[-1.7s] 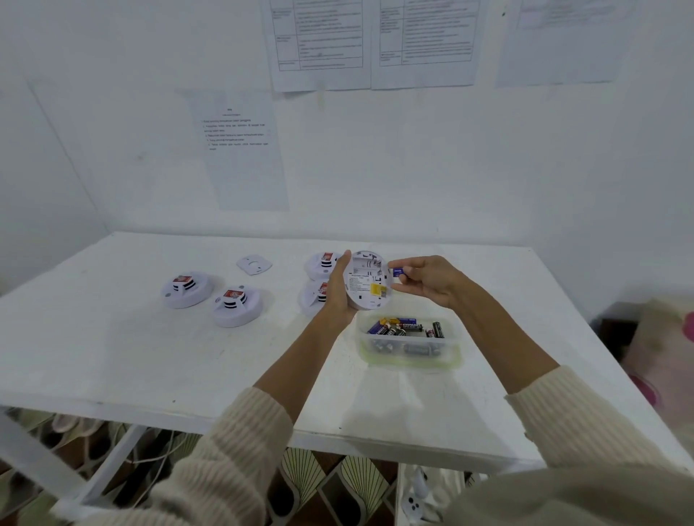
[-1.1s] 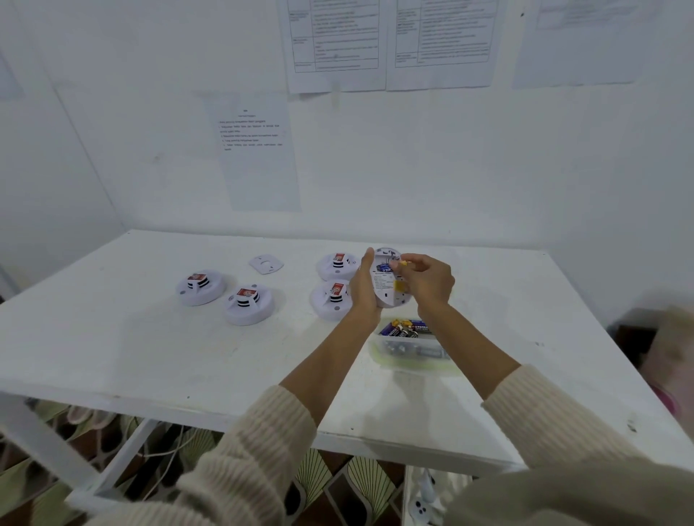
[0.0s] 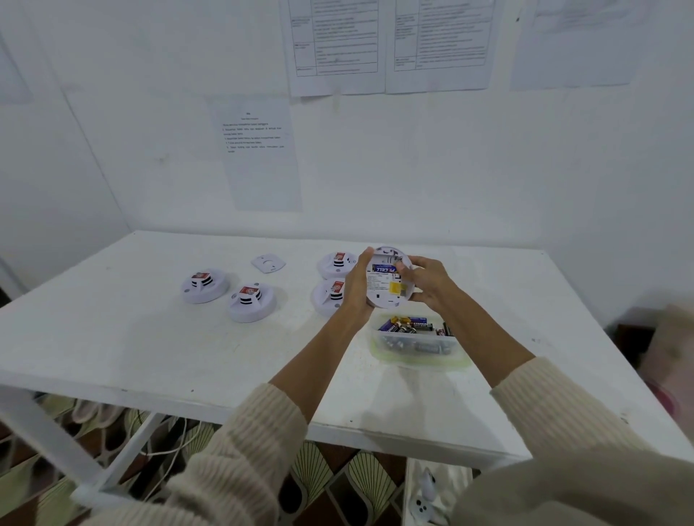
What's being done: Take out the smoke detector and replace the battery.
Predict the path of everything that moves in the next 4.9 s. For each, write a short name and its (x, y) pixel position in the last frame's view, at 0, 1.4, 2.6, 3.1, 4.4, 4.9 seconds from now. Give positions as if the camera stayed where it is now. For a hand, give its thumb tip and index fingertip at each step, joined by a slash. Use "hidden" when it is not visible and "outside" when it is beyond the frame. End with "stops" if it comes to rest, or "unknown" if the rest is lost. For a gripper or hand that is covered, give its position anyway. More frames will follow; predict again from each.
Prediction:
white round smoke detector: (388, 278) (375, 280) (382, 281) (384, 278) (399, 288) (396, 284)
blue AA battery: (385, 269) (374, 273) (379, 269) hidden (394, 279) (391, 277)
blue AA battery: hidden hidden (376, 260) (384, 256) (396, 271) (392, 268)
left hand: (373, 253)/(387, 261) (361, 254)/(373, 261) (363, 253)/(382, 259) stops
right hand: (395, 263)/(396, 262) (408, 318)/(404, 315) (370, 251)/(368, 244) (368, 255)/(378, 251) (413, 275)/(408, 266) (412, 271)/(404, 262)

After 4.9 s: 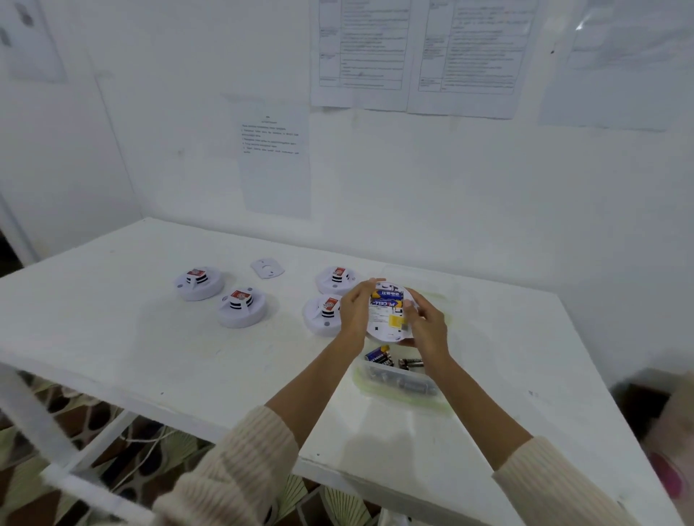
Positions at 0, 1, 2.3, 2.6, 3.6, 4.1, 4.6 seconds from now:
white round smoke detector: (389, 311) (246, 229) (239, 234) (239, 233) (235, 232) stops
blue AA battery: (386, 303) (244, 222) (238, 228) hidden hidden hidden hidden
blue AA battery: (388, 294) (245, 216) (238, 222) hidden hidden hidden hidden
white detector back plate: (267, 268) (267, 268) (257, 218) (232, 220) (232, 221) (234, 224) (226, 219)
left hand: (372, 287)/(382, 284) (235, 211)/(241, 212) (222, 218)/(234, 218) (224, 216)/(234, 217) (217, 217)/(230, 214) (224, 220)/(236, 218) (217, 209)/(230, 214)
right hand: (408, 300)/(401, 289) (260, 218)/(258, 213) (249, 227)/(271, 212) (226, 233)/(246, 209) (226, 231)/(247, 211) (229, 237)/(248, 212) (218, 231)/(234, 209)

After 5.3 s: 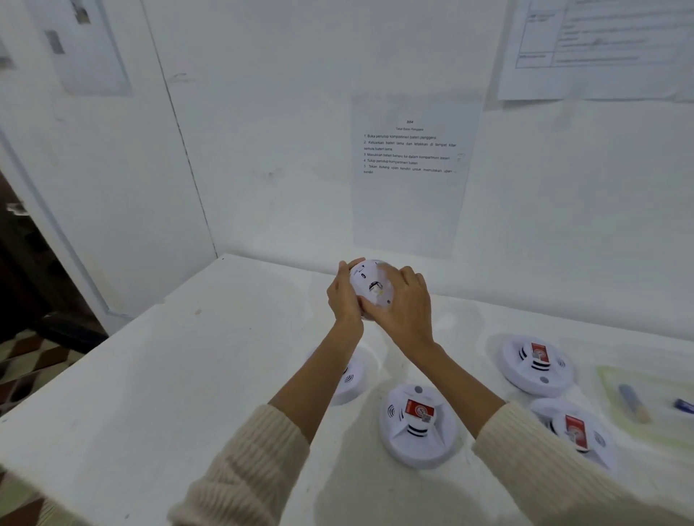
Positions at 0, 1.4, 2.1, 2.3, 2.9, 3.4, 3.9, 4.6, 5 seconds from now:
white round smoke detector: (371, 289) (375, 273) (386, 274) (388, 281) (395, 271) (409, 277) stops
white detector back plate: (373, 284) (376, 269) hidden hidden hidden hidden hidden hidden hidden
left hand: (345, 263)/(366, 266) (346, 240)/(367, 253) (354, 243)/(390, 259) (342, 242)/(381, 243) (384, 265)/(386, 249) (407, 275)/(402, 247) (412, 271)/(406, 243) (418, 275)/(409, 245) (412, 277)/(406, 248)
right hand: (356, 298)/(381, 265) (382, 262)/(389, 247) (399, 258)/(398, 253) (399, 257)/(397, 260) (393, 286)/(411, 244) (405, 297)/(420, 249) (411, 291)/(424, 247) (408, 294)/(422, 244) (406, 297)/(421, 247)

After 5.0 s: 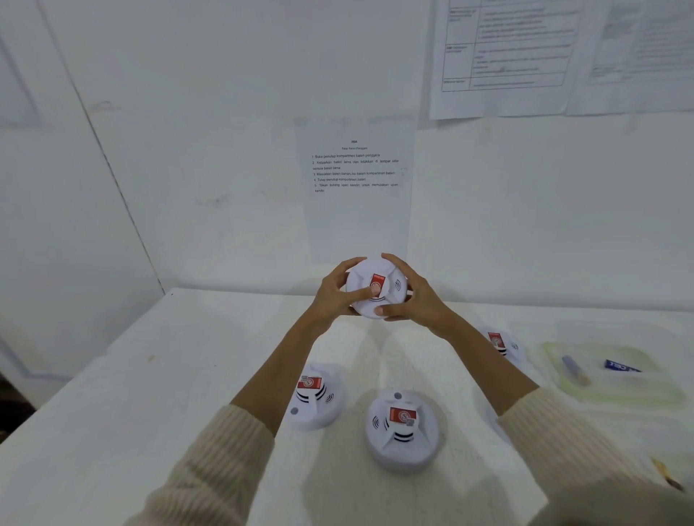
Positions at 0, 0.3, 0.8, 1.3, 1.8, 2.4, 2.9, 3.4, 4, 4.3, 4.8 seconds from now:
white round smoke detector: (376, 286) (377, 288) (375, 287) (376, 288) (376, 288) (376, 287) (375, 287) (374, 288) (370, 287) (366, 286) (345, 299)
left hand: (376, 288)/(367, 261) (376, 288)/(367, 262) (368, 280)/(364, 260) (369, 281)/(364, 259) (370, 281)/(365, 259) (369, 281)/(363, 260) (369, 280)/(363, 260) (367, 282)/(363, 260) (365, 279)/(359, 259) (360, 278)/(357, 259) (346, 333)/(339, 282)
right hand: (374, 308)/(380, 258) (374, 308)/(381, 260) (380, 283)/(380, 257) (380, 283)/(381, 257) (380, 284)/(381, 257) (381, 283)/(381, 258) (381, 283)/(381, 258) (379, 284)/(380, 258) (376, 282)/(377, 257) (371, 295)/(372, 260) (344, 336)/(358, 284)

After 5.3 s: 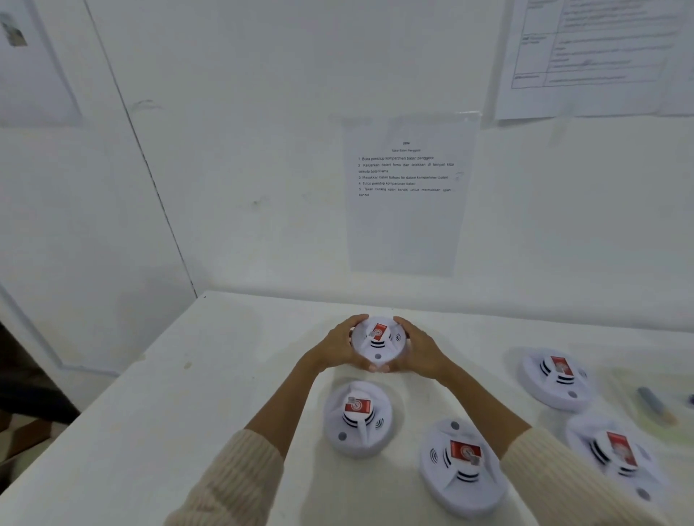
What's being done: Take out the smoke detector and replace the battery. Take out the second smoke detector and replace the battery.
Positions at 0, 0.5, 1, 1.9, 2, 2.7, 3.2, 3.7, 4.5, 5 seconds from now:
white round smoke detector: (359, 418) (359, 418) (359, 418) (364, 428) (363, 429) (445, 420) (505, 409) (489, 402) (482, 393) (472, 386)
white detector back plate: hidden hidden hidden hidden hidden (495, 454) (542, 434) (535, 436) (546, 410) (582, 417)
blue AA battery: hidden hidden hidden hidden hidden hidden hidden hidden (498, 421) (491, 404)
left hand: (378, 374)/(367, 322) (380, 376)/(367, 328) (375, 376)/(362, 323) (387, 496)/(349, 405) (389, 494)/(348, 401) (468, 432)/(455, 393) (484, 369)/(539, 394) (465, 364)/(512, 383) (463, 362)/(516, 380) (452, 359)/(498, 374)
right hand: (386, 368)/(394, 328) (382, 372)/(396, 325) (377, 372)/(395, 325) (372, 466)/(377, 391) (373, 469)/(376, 391) (464, 417)/(473, 353) (505, 433)/(522, 365) (499, 442)/(496, 359) (500, 414)/(525, 337) (547, 420)/(567, 369)

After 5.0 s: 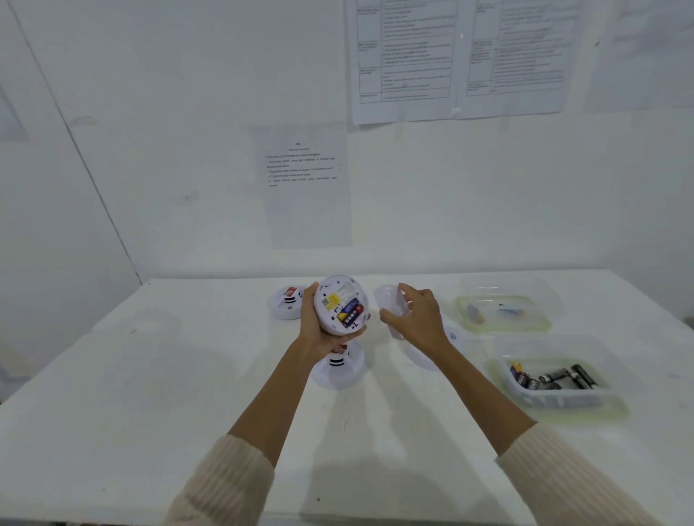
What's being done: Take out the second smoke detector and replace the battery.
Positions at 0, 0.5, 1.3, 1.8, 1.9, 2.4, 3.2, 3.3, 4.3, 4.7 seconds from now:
white round smoke detector: (340, 305) (333, 328) (365, 297) (457, 268) (463, 263) (464, 260) (477, 264) (474, 265) (465, 266) (464, 249)
white detector back plate: (391, 304) (400, 377) (437, 371) stops
blue AA battery: (347, 310) (345, 334) (386, 302) (480, 266) (485, 261) (480, 258) (496, 260) (494, 262) (503, 283) (506, 291)
left hand: (320, 283)/(351, 291) (315, 307)/(345, 308) (348, 279)/(381, 281) (449, 243)/(481, 250) (455, 238)/(487, 245) (461, 233)/(484, 244) (470, 243)/(503, 248) (472, 241)/(495, 248) (472, 234)/(476, 248) (455, 233)/(477, 229)
right hand: (378, 313)/(398, 285) (389, 395)/(395, 351) (423, 323)/(423, 294) (484, 270)/(484, 248) (482, 268)/(486, 244) (469, 267)/(482, 233) (487, 268)/(490, 236) (481, 270)/(489, 235) (491, 288)/(494, 232) (484, 243)/(477, 248)

